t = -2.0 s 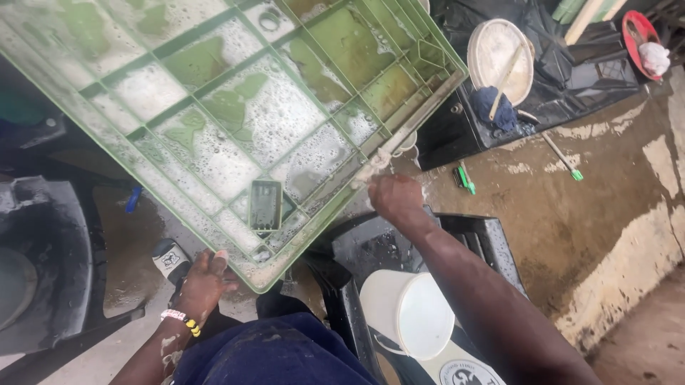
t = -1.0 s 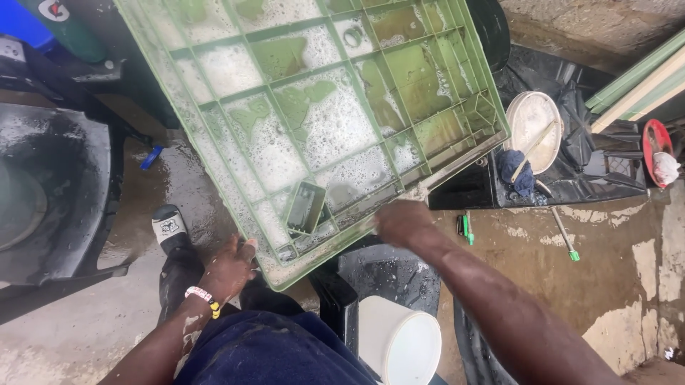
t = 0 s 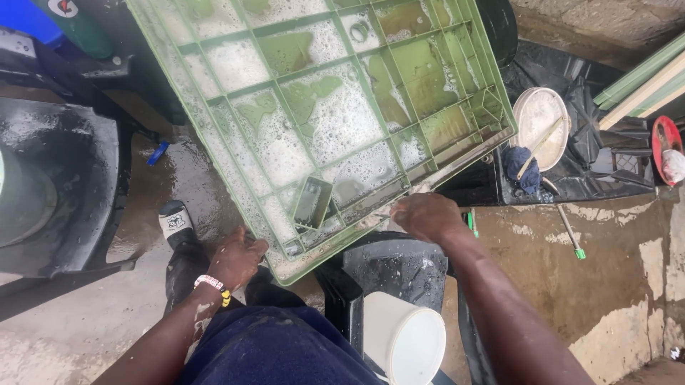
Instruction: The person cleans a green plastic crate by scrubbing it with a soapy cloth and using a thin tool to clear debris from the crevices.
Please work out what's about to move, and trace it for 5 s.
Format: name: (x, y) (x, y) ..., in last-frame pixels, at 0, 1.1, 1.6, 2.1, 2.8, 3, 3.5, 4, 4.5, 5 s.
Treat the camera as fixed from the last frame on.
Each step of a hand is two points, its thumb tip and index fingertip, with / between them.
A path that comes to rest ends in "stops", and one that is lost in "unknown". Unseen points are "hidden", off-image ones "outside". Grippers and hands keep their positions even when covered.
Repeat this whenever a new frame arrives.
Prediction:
soapy beige cloth: (387, 212) (416, 192) (408, 196) (416, 195) (430, 175) (415, 194) (403, 199) (353, 232) (416, 187) (375, 226)
right hand: (392, 219)/(399, 219) (408, 218)/(412, 228) (385, 237)/(388, 228) (404, 220)/(401, 233) (428, 198)/(432, 198) (392, 220)/(398, 218) (410, 204)/(413, 204) (367, 226)/(366, 225) (408, 212)/(413, 211) (377, 244)/(373, 250)

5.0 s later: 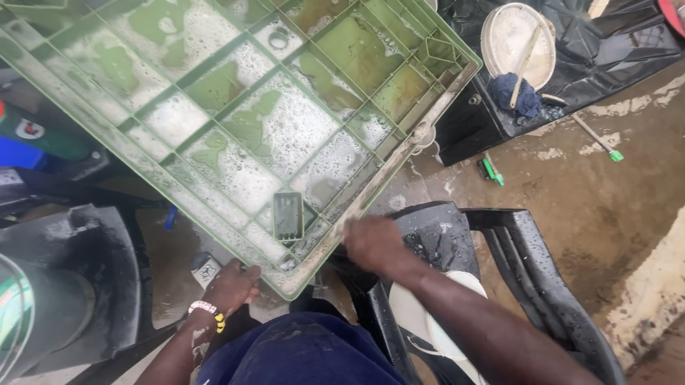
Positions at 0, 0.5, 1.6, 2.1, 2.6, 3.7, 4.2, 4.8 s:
soapy beige cloth: (351, 216) (327, 242) (318, 264) (310, 218) (314, 228) (295, 236) (312, 195) (336, 200)
yellow-handled screwdriver: hidden (316, 257) (240, 240) (250, 235) (251, 241) (266, 238) (270, 234) (263, 237)
left hand: (259, 267)/(253, 275) (300, 282)/(276, 226) (252, 246)/(258, 238) (264, 251)/(263, 235) (261, 250)/(262, 239) (266, 248)/(266, 238) (267, 246)/(269, 244) (265, 249)/(267, 247)
right hand: (358, 232)/(358, 239) (321, 272)/(320, 255) (319, 270)/(332, 243) (312, 224)/(326, 215) (309, 235)/(316, 214) (302, 260)/(293, 237) (310, 237)/(310, 227) (279, 229)/(290, 213)

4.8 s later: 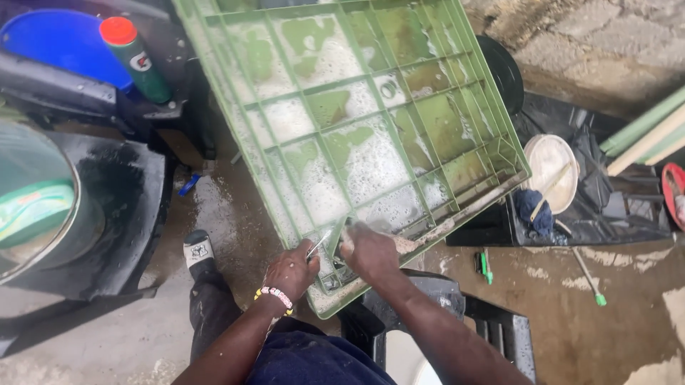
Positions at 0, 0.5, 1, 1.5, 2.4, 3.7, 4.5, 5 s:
soapy beige cloth: (394, 242) (362, 248) (389, 236) (379, 236) (375, 236) (367, 231) (368, 233) (363, 241)
yellow-handled screwdriver: (316, 247) (317, 246) (347, 253) (365, 260) (360, 251) (358, 252) (357, 250) (366, 253)
left hand: (316, 259)/(313, 257) (319, 255)/(313, 257) (354, 236)/(367, 256) (344, 261)/(335, 258) (320, 262)/(329, 258) (327, 269)/(329, 261) (330, 267)/(332, 262) (331, 268)/(333, 266)
right hand: (337, 246)/(347, 236) (351, 258)/(361, 235) (364, 276)/(361, 260) (371, 269)/(373, 256) (363, 262)/(363, 249) (357, 269)/(359, 272) (358, 263)/(360, 270) (362, 264)/(365, 269)

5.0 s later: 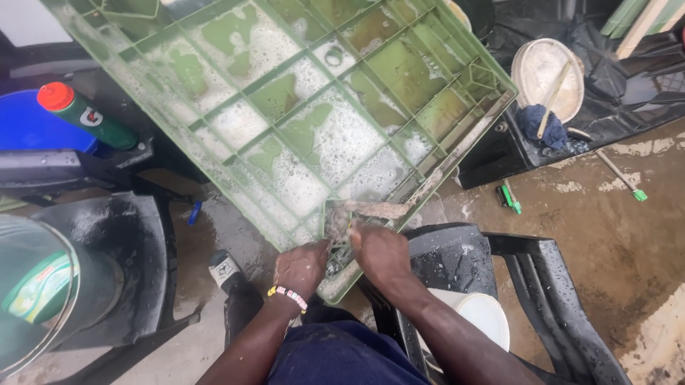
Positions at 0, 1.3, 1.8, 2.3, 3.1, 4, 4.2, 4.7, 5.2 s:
yellow-handled screwdriver: (351, 227) (352, 211) (335, 221) (347, 225) (355, 217) (368, 215) (355, 221) (350, 228) (346, 233)
left hand: (324, 251)/(328, 248) (321, 230)/(323, 222) (317, 234)/(318, 215) (321, 235)/(320, 221) stops
right hand: (348, 239)/(356, 241) (358, 209)/(369, 199) (338, 220)/(345, 214) (351, 218)/(357, 211) (349, 198)/(356, 197) (367, 214)/(374, 205) (360, 215)/(366, 207) (340, 230)/(352, 231) (346, 234)/(358, 242)

